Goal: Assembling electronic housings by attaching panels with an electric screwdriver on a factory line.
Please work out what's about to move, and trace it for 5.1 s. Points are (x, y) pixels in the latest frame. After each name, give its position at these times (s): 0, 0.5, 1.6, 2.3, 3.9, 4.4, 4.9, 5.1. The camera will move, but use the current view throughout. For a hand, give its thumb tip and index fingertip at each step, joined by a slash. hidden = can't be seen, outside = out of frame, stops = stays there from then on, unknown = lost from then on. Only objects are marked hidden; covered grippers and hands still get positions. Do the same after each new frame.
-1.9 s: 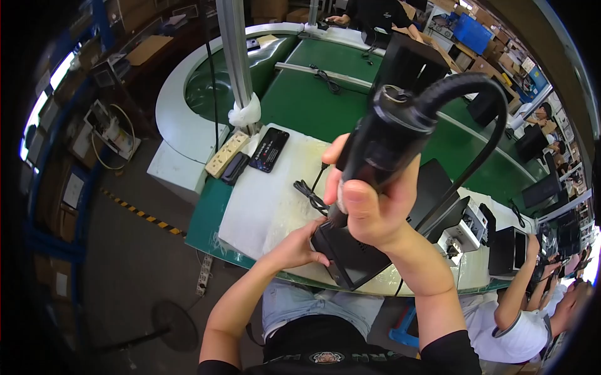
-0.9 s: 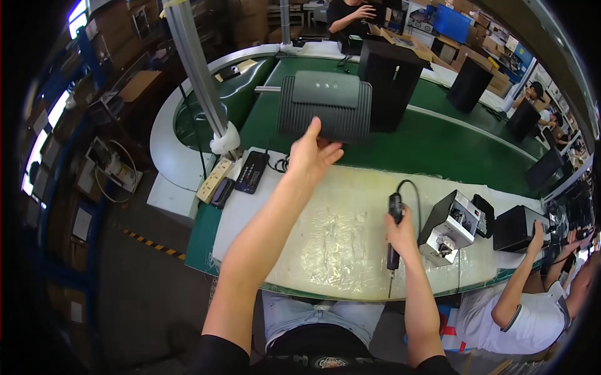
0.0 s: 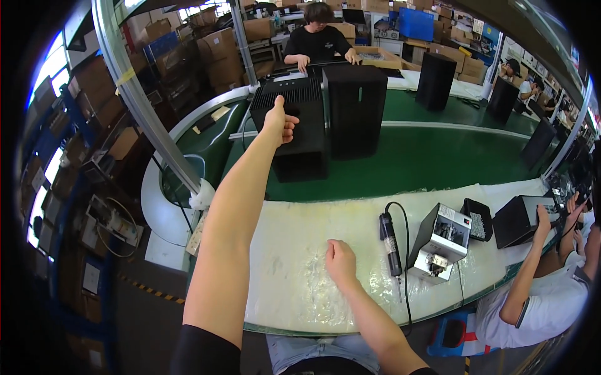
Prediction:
black vented electronic housing: (293, 127) (307, 128) stops
left hand: (280, 96)/(295, 121) (321, 231)/(326, 243) stops
right hand: (331, 246)/(330, 243) (332, 245)/(332, 243) (331, 230)/(329, 230) stops

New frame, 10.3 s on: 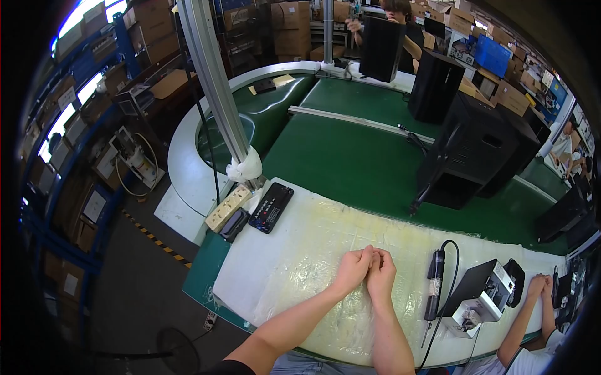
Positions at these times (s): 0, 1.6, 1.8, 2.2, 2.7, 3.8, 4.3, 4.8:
left hand: (369, 247)/(369, 266) (370, 247)/(369, 266) (370, 247)/(369, 266) (369, 247)/(369, 266) (369, 247)/(369, 266) (369, 247)/(369, 265) (368, 245)/(369, 264) (398, 176)/(398, 166)

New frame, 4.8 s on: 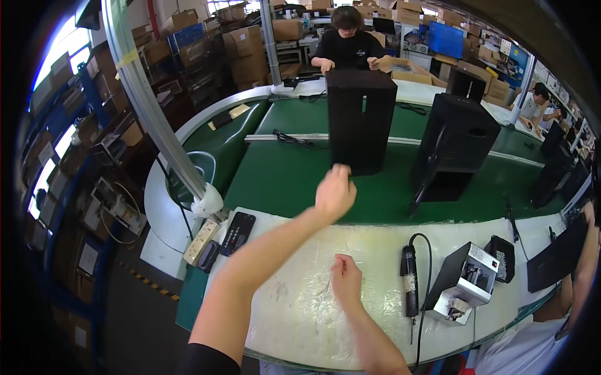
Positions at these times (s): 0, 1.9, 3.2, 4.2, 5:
black corded electric screwdriver: (409, 281) (409, 281) (513, 316) (503, 352) (489, 330)
black vented electronic housing: (361, 122) (311, 266) (295, 327) (305, 336) (305, 332)
left hand: (348, 183)/(347, 173) (187, 252)/(207, 256) (222, 250)/(230, 271) (380, 354)/(384, 317) (366, 354)/(369, 315)
right hand: (338, 261)/(336, 258) (418, 249)/(415, 241) (515, 308)/(534, 302) (522, 372)/(567, 275) (492, 352)/(530, 256)

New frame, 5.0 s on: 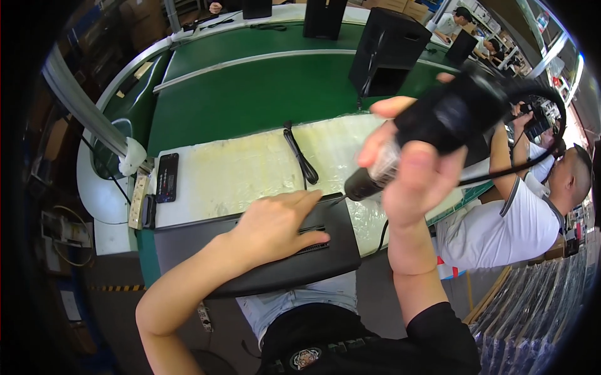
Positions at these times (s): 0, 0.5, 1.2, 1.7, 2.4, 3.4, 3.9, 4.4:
black corded electric screwdriver: (423, 136) (442, 166) (246, 133) (226, 137) (207, 112) (508, 77) outside outside
black vented electronic housing: (258, 246) (271, 242) (266, 254) (265, 253) (268, 247) (270, 195) (272, 192) (274, 189)
left hand: (321, 238)/(308, 198) (252, 247)/(220, 222) (275, 234)/(248, 213) (275, 234)/(248, 215) (178, 246)/(199, 247) (307, 152)/(279, 97) unknown
right hand: (438, 152)/(439, 83) (440, 160)/(451, 152) (208, 160)/(244, 41) (181, 186)/(214, 89) (183, 150)/(207, 79) (549, 64)/(532, 41) unknown

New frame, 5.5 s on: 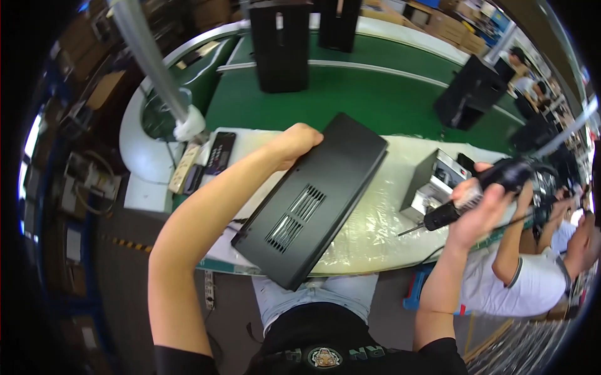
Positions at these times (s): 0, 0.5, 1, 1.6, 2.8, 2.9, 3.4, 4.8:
black corded electric screwdriver: (479, 192) (332, 72) (306, 74) (460, 139) (258, 133) (242, 132) (226, 140) (317, 178)
black vented electronic housing: (312, 199) (309, 209) (309, 209) (311, 200) (314, 212) (312, 212) (316, 206) (319, 203)
left hand: (322, 138)/(327, 146) (303, 201)/(294, 190) (301, 200)/(292, 186) (252, 245)/(237, 225) (278, 227)/(264, 209) stops
right hand: (498, 184)/(498, 164) (322, 57)/(345, 35) (290, 67)/(307, 49) (471, 128)/(487, 115) (240, 149)/(285, 65) (220, 157)/(259, 89) (212, 173)/(237, 105) (340, 191)/(380, 57)

